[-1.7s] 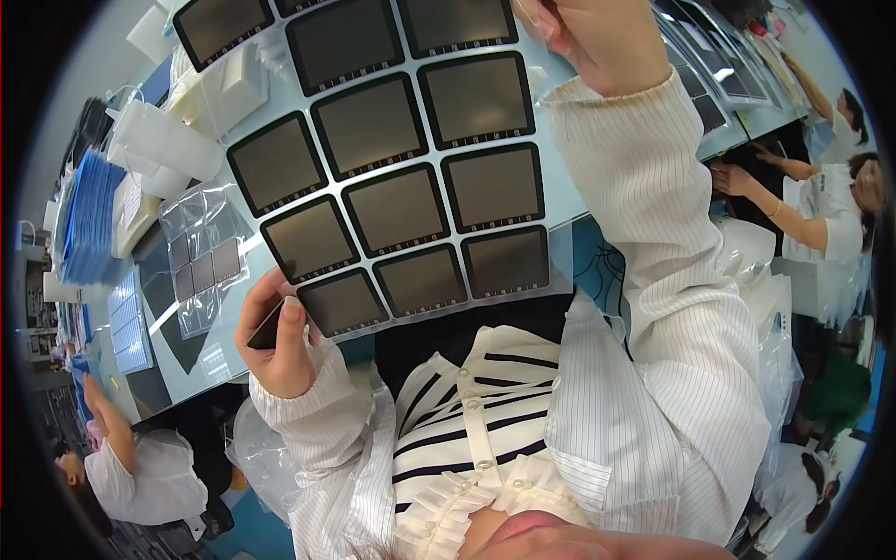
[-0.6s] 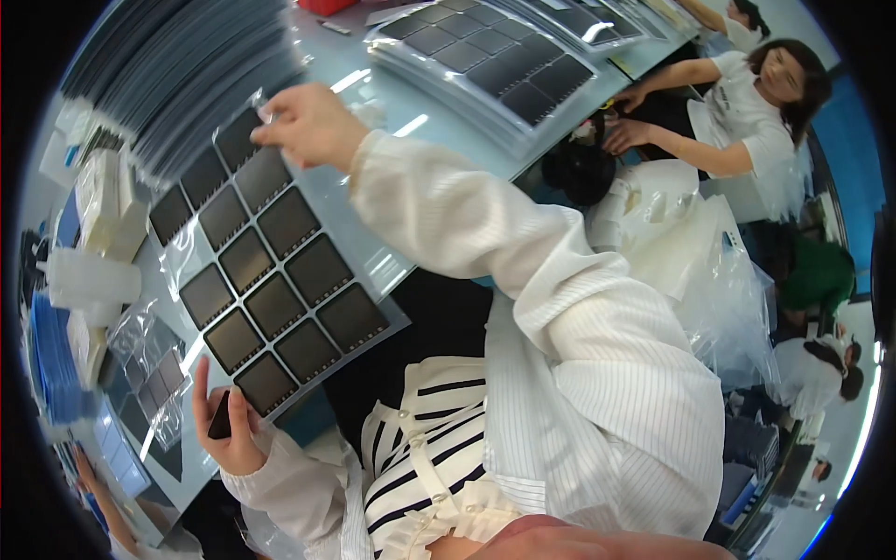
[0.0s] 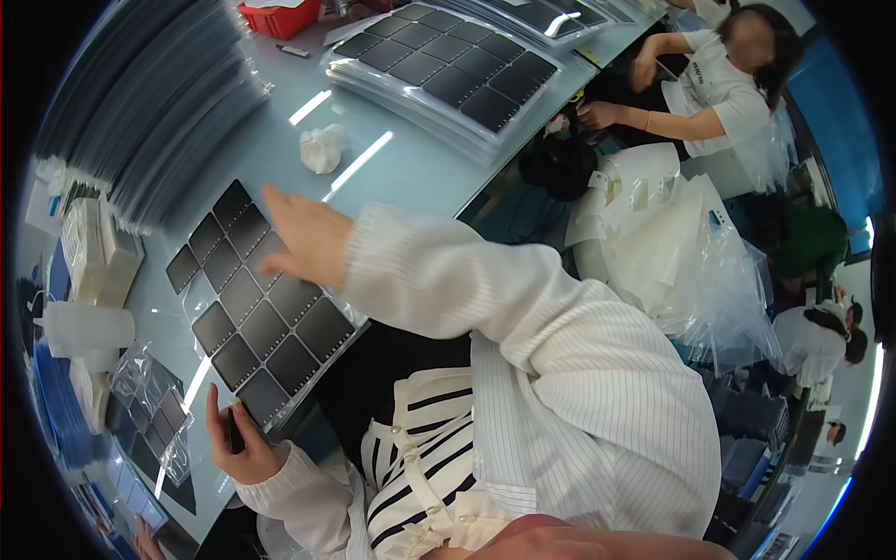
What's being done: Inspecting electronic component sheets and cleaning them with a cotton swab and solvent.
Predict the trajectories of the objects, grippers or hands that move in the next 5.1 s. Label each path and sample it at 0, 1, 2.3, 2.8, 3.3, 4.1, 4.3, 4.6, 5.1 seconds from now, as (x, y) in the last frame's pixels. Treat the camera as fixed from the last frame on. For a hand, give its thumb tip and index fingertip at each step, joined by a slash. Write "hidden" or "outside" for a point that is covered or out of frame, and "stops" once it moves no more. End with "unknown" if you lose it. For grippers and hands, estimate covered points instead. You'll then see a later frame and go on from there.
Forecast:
clear sheet of dark display panels: (252, 297) (238, 302) (272, 338) (273, 342) (257, 345) (260, 337) (255, 330) (250, 325) (244, 323)
small dark display panel: (231, 430) (218, 455) (224, 457) (276, 408) (276, 402) (245, 413) (208, 451) (253, 537) hidden
small dark display panel: (265, 329) (269, 318) (317, 362) (317, 367) (303, 381) (283, 389) (232, 408) (281, 517) hidden
left hand: (234, 410)/(208, 387) (215, 430)/(207, 410) (227, 432)/(222, 413) (298, 394)/(276, 384) (312, 392)/(263, 379) (246, 405)/(253, 396) (199, 431)/(202, 422) (254, 528)/(254, 510) (233, 514)/(226, 508)
right hand: (265, 266)/(271, 190) (358, 301)/(321, 272) (411, 349)/(379, 281) (389, 390)/(352, 333) (322, 400)/(293, 378) (336, 361)/(307, 341) (332, 350)/(302, 321) (325, 336)/(292, 260) (321, 328)/(288, 254)

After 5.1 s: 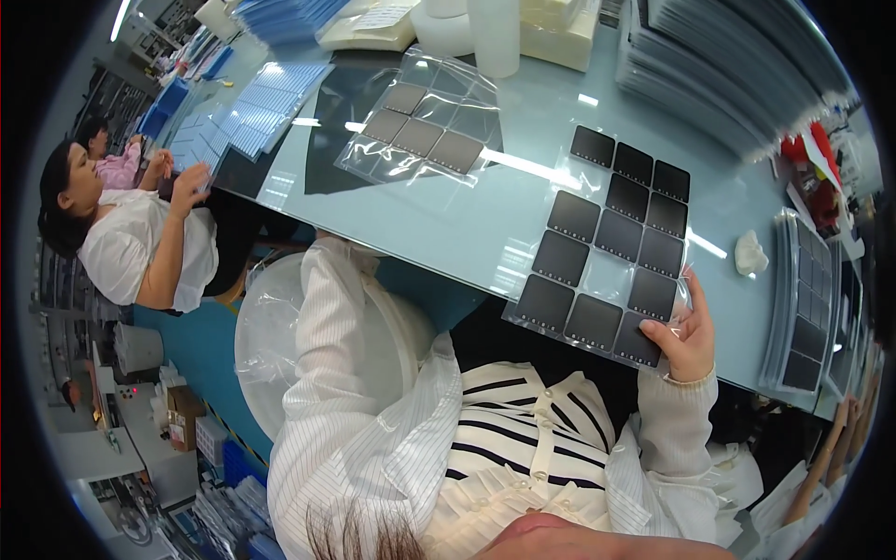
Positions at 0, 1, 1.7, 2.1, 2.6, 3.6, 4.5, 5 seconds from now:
clear film with a few spare panels: (427, 119) (462, 120) (512, 223) (504, 209) (478, 171) (522, 176) (474, 182) (500, 184)
small dark display panel: (405, 97) (427, 103) (537, 167) (547, 206) (645, 284) hidden (645, 269) (606, 275)
small dark display panel: (417, 136) (445, 142) (566, 309) (574, 293) (475, 183) hidden (480, 175) (516, 186)
left hand: (322, 208)/(323, 198) (408, 144)/(387, 137) (473, 267)/(451, 237) (478, 228)/(451, 207) (395, 119)/(379, 113) (557, 179)/(510, 174) (353, 92)/(375, 126) (387, 99)/(411, 144)
right hand: (648, 324)/(684, 265) (716, 365)/(748, 320) (526, 250)/(525, 126) (535, 287)/(532, 164) (672, 258)/(662, 238) (545, 195)/(561, 119) (639, 299)/(650, 234) (611, 301)/(625, 278)

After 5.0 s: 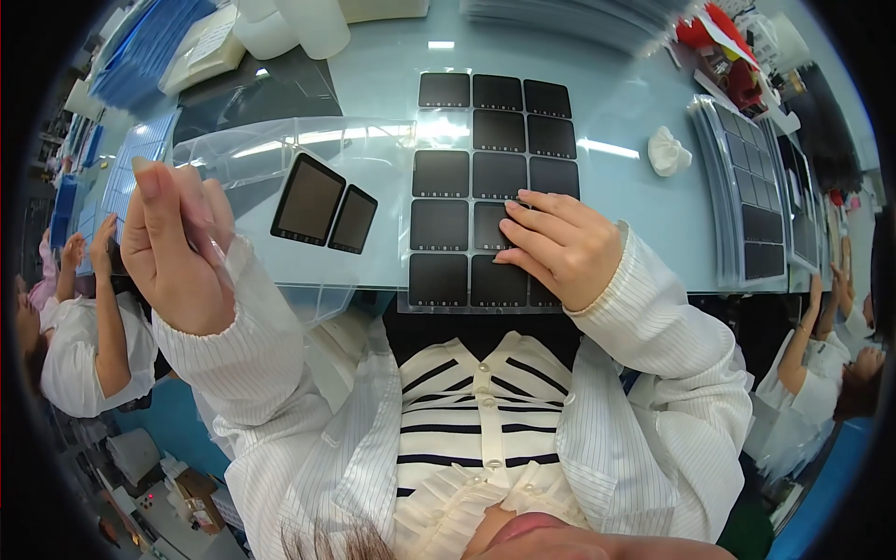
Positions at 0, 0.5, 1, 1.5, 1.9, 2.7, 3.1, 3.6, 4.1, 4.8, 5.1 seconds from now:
clear film with a few spare panels: (294, 203) (316, 256) (251, 232) (291, 220) (331, 224) (261, 132) (251, 130) (268, 110) stops
small dark display panel: (308, 199) (376, 271) (366, 255) (381, 271) (406, 216) (488, 117) (438, 127) (446, 128) stops
crumpled white wipe: (668, 151) (668, 151) (668, 151) (668, 151) (668, 151) (668, 151) (668, 151) (668, 151) (668, 151) (544, 190) (539, 133)
left hand: (143, 174)/(191, 205) (136, 280)/(250, 282) (152, 241)/(257, 274) (198, 198)/(248, 236) (282, 139)/(285, 193) (178, 120)/(176, 110) (165, 138)/(172, 133) (344, 190)/(352, 169) (400, 216)/(411, 161) stops
right hand: (511, 253)/(516, 223) (469, 308)/(462, 203) (380, 336)/(343, 198) (382, 351)/(345, 227) (412, 285)/(368, 199) (480, 152)/(484, 92) (440, 155)/(453, 129) (476, 152)/(474, 116) (651, 149)/(665, 122) (553, 189)/(547, 167) (526, 143)/(520, 120)

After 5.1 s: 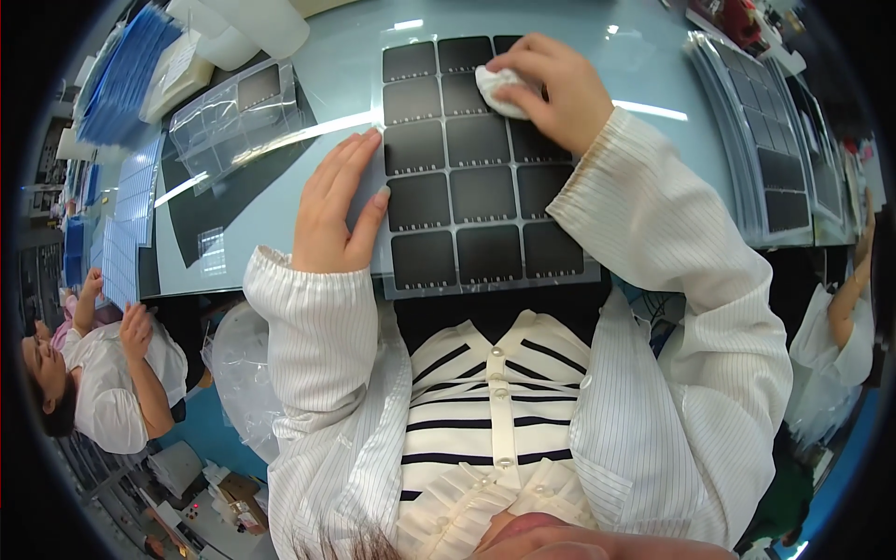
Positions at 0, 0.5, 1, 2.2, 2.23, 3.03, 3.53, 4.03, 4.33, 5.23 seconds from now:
clear sheet of dark display panels: (476, 143) (476, 143) (476, 143) (476, 143) (476, 143) (565, 153) (777, 137) (759, 125) stops
small dark display panel: (483, 195) (483, 195) (483, 195) (483, 195) (483, 195) (592, 200) (790, 175) (769, 162) hidden hidden
small dark display panel: (412, 99) (412, 99) (412, 99) (412, 99) (412, 99) (494, 67) (737, 94) (722, 84) hidden hidden
crumpled white wipe: (504, 90) (426, 178) (391, 79) (633, 61) stops
left hand: (375, 196)/(374, 140) (372, 205)/(369, 146) (340, 187)/(338, 149) (356, 195)/(369, 161) (354, 193)/(366, 160) (344, 183)/(355, 161) (345, 184)/(358, 164) (350, 184)/(359, 164) (353, 186)/(361, 166) (358, 186)/(363, 166)
right hand: (498, 103)/(486, 81) (455, 169)/(435, 150) (405, 86)/(398, 68) (613, 317)/(601, 289) (586, 329)/(571, 299) (667, 254)/(655, 270) (815, 226)/(812, 227) (819, 212)/(823, 222) unknown

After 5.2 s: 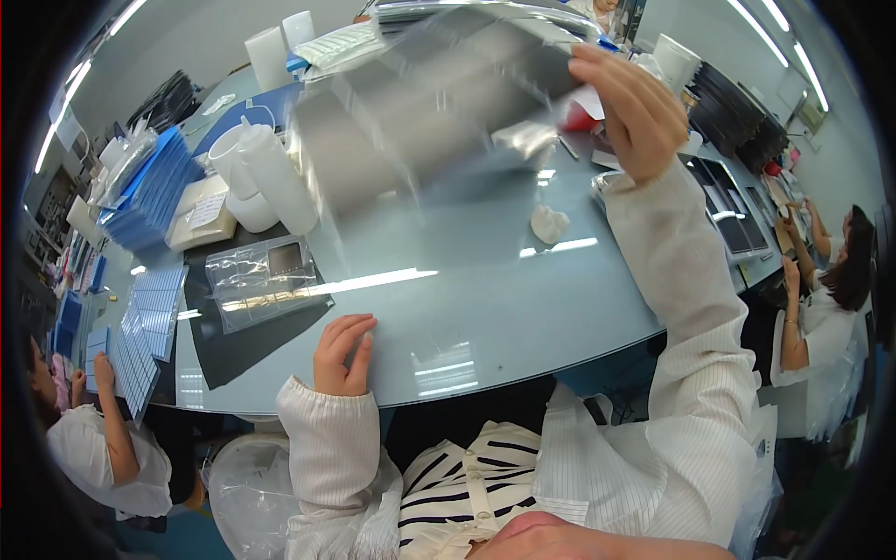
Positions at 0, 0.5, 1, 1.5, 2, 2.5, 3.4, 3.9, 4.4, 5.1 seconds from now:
clear sheet of dark display panels: (427, 112) (455, 357) (458, 353) (474, 348) (476, 362) (457, 365) (455, 355) (445, 337) (440, 334) (475, 336)
left hand: (366, 337)/(369, 323) (309, 378)/(374, 338) (385, 368)/(374, 333) (411, 375)/(358, 319) (412, 388)/(355, 322) (392, 391)/(329, 326) (386, 394)/(335, 326) (385, 389)/(377, 409) (373, 384)/(353, 413) (410, 394)/(402, 411)
right hand: (603, 82)/(589, 64) (551, 316)/(548, 308) (553, 319)/(539, 315) (562, 325)/(561, 329) (563, 340)/(562, 344) (548, 349)/(550, 352) (551, 322)/(548, 329) (546, 291)/(540, 283) (544, 287)/(537, 270) (571, 283)/(565, 266)

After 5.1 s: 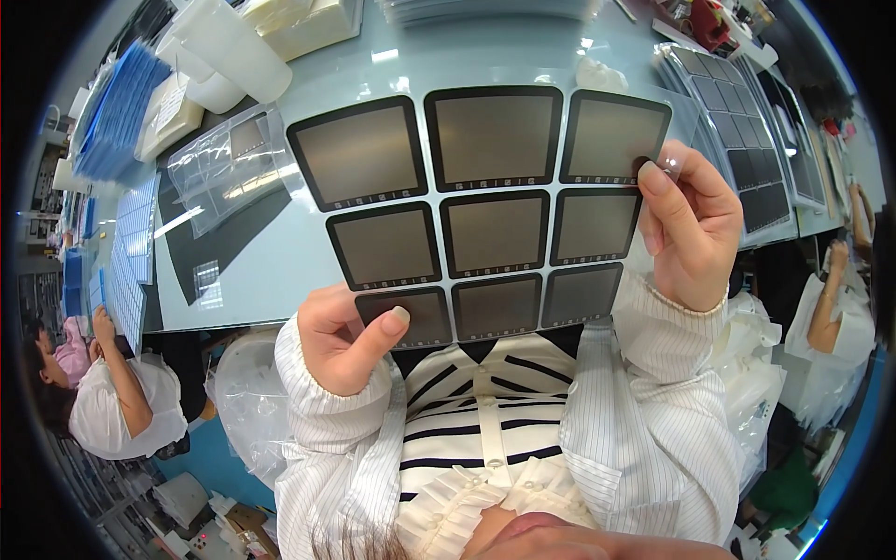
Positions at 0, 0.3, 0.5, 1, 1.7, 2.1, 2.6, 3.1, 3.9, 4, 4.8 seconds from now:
clear sheet of dark display panels: (494, 234) (513, 236) (518, 234) (550, 194) (525, 185) (507, 180) (474, 157) (467, 148) (521, 149) (525, 150) (587, 117)
left hand: (397, 313)/(388, 331) (415, 320)/(412, 326) (425, 321)/(421, 324) (435, 329)/(439, 316) (414, 325)/(410, 328) (397, 318)/(382, 335) (360, 310)/(354, 329) (339, 302)/(352, 296) (383, 309)/(381, 318) (387, 310)/(384, 320) (375, 286)/(393, 260)
right hand: (651, 176)/(643, 147) (656, 179)/(653, 149) (660, 177)/(655, 148) (717, 134)/(710, 103) (703, 128)/(696, 96) (692, 117)/(679, 88) (687, 91)/(667, 53) outside outside (725, 1)/outside unknown

